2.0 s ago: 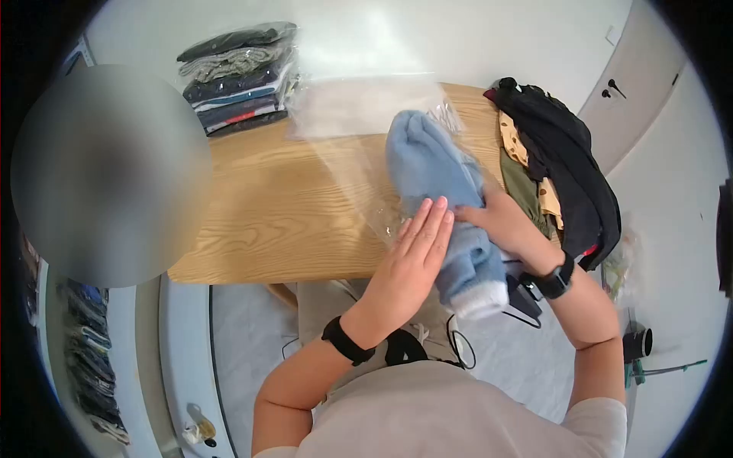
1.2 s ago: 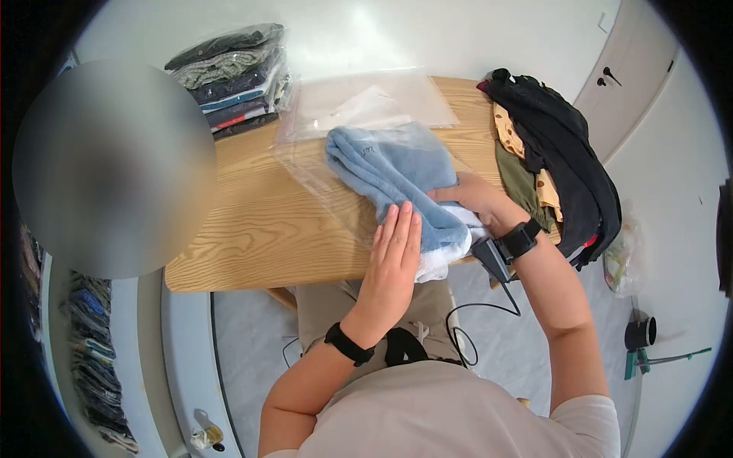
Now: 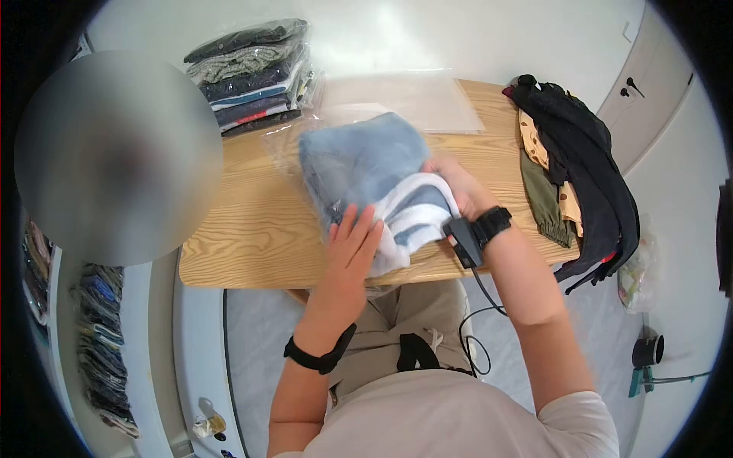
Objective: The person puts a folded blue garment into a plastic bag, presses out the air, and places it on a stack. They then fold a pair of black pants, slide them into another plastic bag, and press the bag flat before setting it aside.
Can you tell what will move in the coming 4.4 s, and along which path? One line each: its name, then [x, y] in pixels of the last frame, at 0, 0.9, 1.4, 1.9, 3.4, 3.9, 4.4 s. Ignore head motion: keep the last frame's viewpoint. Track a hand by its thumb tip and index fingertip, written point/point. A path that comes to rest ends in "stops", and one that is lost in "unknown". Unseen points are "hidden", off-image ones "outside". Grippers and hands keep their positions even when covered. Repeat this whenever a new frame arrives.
light blue garment with white trim: [373, 183] [369, 206] [370, 201] [369, 200] [355, 184] [356, 199] [354, 201]
clear plastic bag: [360, 179] [362, 203] [369, 203] [364, 204] [359, 207] [360, 222] [356, 220]
left hand: [361, 258]/[377, 221] [417, 321]/[436, 290] [417, 306]/[422, 277] [417, 306]/[424, 285] [304, 261]/[304, 282] [267, 291]/[271, 291] [290, 299]/[296, 282]
right hand: [420, 173]/[411, 180] [429, 202]/[413, 192] [408, 254]/[413, 209] [393, 266]/[357, 240] [434, 215]/[447, 236] [468, 252]/[464, 248] [455, 251]/[446, 241]

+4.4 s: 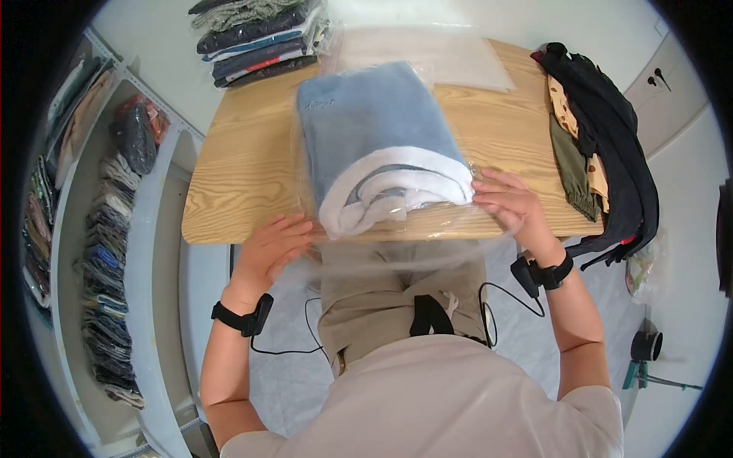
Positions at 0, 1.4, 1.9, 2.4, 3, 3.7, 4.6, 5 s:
light blue garment with white trim: [378, 147] [387, 141] [380, 132] [375, 125] [376, 120] [371, 119] [367, 114] [367, 112]
clear plastic bag: [380, 167] [387, 144] [380, 132] [375, 125] [376, 120] [371, 119] [367, 114] [367, 112]
left hand: [301, 254]/[309, 236] [296, 190]/[299, 212] [299, 193]/[296, 213] [284, 175]/[266, 170] [372, 170]/[372, 127] [375, 166]/[375, 130] [364, 156]/[361, 97] unknown
right hand: [486, 210]/[477, 198] [490, 171]/[487, 196] [444, 184]/[450, 158] [385, 154]/[382, 120] [400, 155]/[396, 127] [399, 151]/[394, 128] [396, 143]/[380, 103] [394, 138]/[380, 105]

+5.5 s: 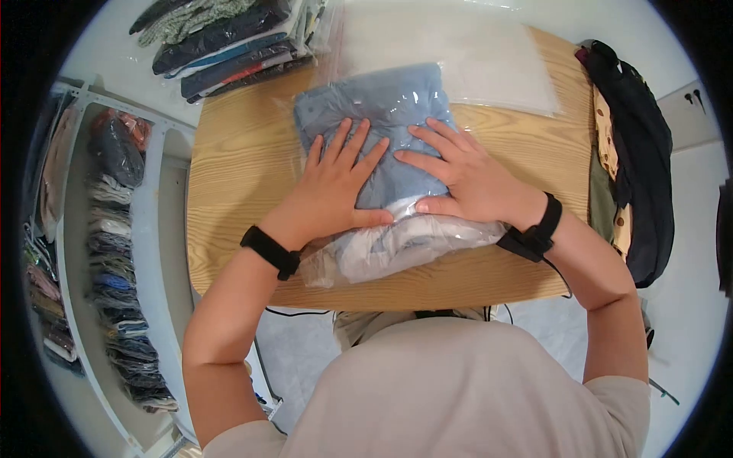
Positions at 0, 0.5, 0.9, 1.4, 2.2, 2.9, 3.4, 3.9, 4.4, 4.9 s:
light blue garment with white trim: [387, 171] [387, 157] [388, 151] [401, 214] [331, 166] [333, 163] [350, 186] [315, 175] outside outside
clear plastic bag: [387, 171] [387, 157] [388, 151] [401, 214] [331, 166] [333, 163] [350, 186] [315, 175] outside outside
right hand: [421, 209]/[406, 157] [422, 209]/[405, 157] [490, 237]/[475, 171] [511, 312]/[509, 281] [473, 230]/[471, 143] [454, 223]/[452, 178] [475, 175]/[462, 147] [498, 139]/[469, 182] [479, 133]/[463, 161] [469, 139]/[461, 163]

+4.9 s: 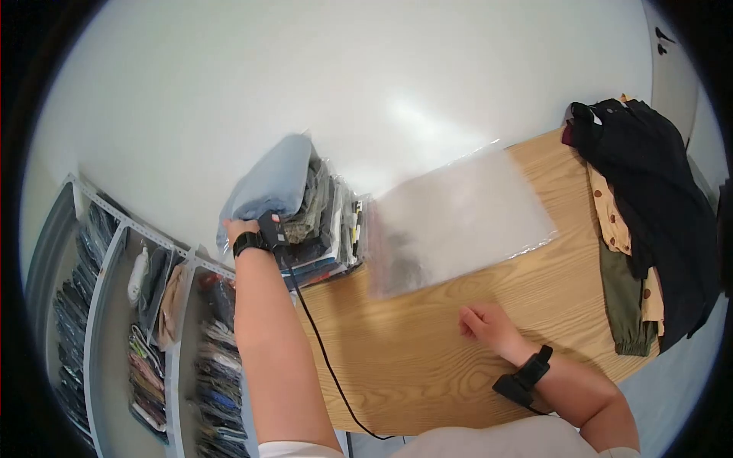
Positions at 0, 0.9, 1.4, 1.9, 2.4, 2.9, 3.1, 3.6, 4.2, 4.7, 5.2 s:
light blue garment with white trim: [273, 187] [265, 191] [272, 183] [263, 204] stops
clear plastic bag: [273, 187] [265, 191] [272, 183] [263, 204] stops
black pants: [664, 206] [664, 206] [664, 206] [664, 206] [670, 192] [647, 183] [655, 176] [617, 274] [446, 399] [466, 400] [457, 392]
left hand: [250, 223]/[227, 219] [216, 228]/[228, 234] [269, 209]/[247, 191] [383, 381]/[383, 396] [392, 398]/[387, 408] [393, 399]/[389, 408] [393, 398]/[390, 405] [393, 401]/[390, 407] [337, 404]/[365, 387] [365, 392]/[359, 368] [334, 388]/[325, 366]
right hand: [462, 310]/[464, 326] [460, 310]/[462, 329] [460, 311]/[462, 328] [477, 291]/[475, 313] [620, 158]/[628, 146] [638, 137]/[633, 122] [670, 81]/[659, 62] unknown

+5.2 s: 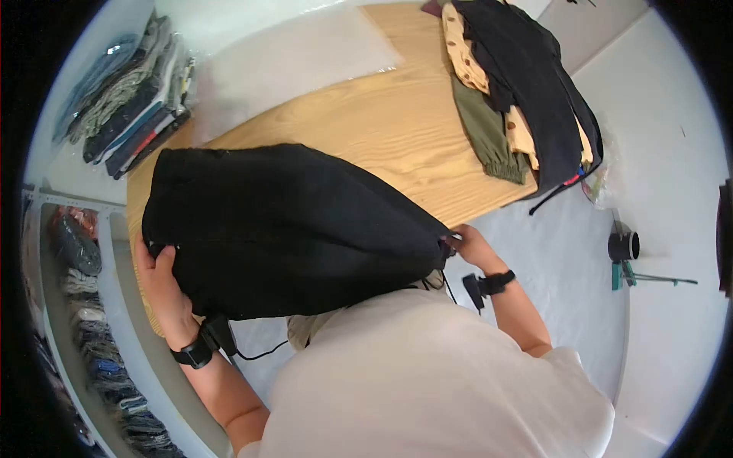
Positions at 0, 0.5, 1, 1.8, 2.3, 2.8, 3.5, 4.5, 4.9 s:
black pants: [309, 231] [275, 210] [238, 199] [266, 177] [231, 181] [238, 196] [246, 199] [259, 211] [279, 214]
left hand: [165, 247]/[151, 221] [112, 293]/[103, 270] [148, 290]/[139, 281] [190, 274]/[176, 245] [187, 265]/[170, 240] [178, 241]/[161, 219] unknown
right hand: [448, 240]/[445, 225] [653, 172]/[656, 156] [454, 101]/[440, 72] [497, 69]/[510, 69] outside [454, 23]/[457, 12] [395, 220]/[390, 206] [499, 170]/[499, 160] [557, 127]/[565, 126]

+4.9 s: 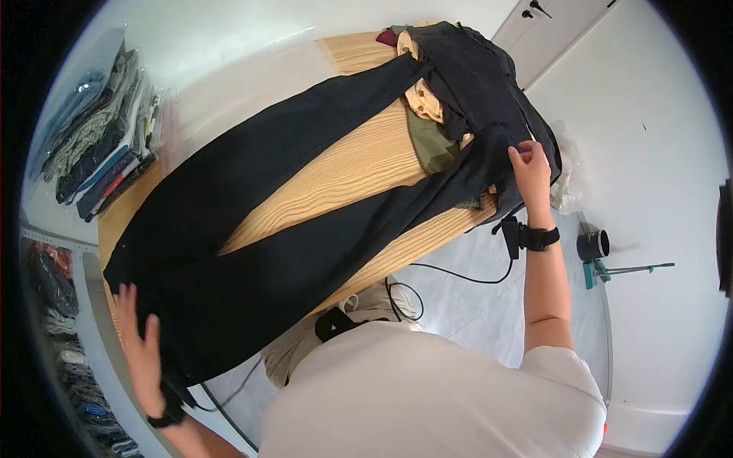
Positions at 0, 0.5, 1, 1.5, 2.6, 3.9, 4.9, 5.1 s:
black pants: [246, 258] [249, 262] [257, 260] [254, 260] [265, 254] [228, 258] [231, 228] [236, 224]
left hand: [151, 319]/[132, 288] [229, 360]/[228, 333] [230, 365]/[227, 345] [230, 364]/[227, 345] [220, 354]/[209, 340] [170, 395]/[171, 378] [134, 360]/[125, 346] [146, 369]/[131, 369]
right hand: [512, 150]/[519, 147] [513, 132]/[520, 127] [526, 134]/[522, 135] [470, 124]/[482, 124] [471, 110]/[473, 97] [504, 134]/[508, 146] [401, 68]/[401, 70] [415, 73]/[421, 77]

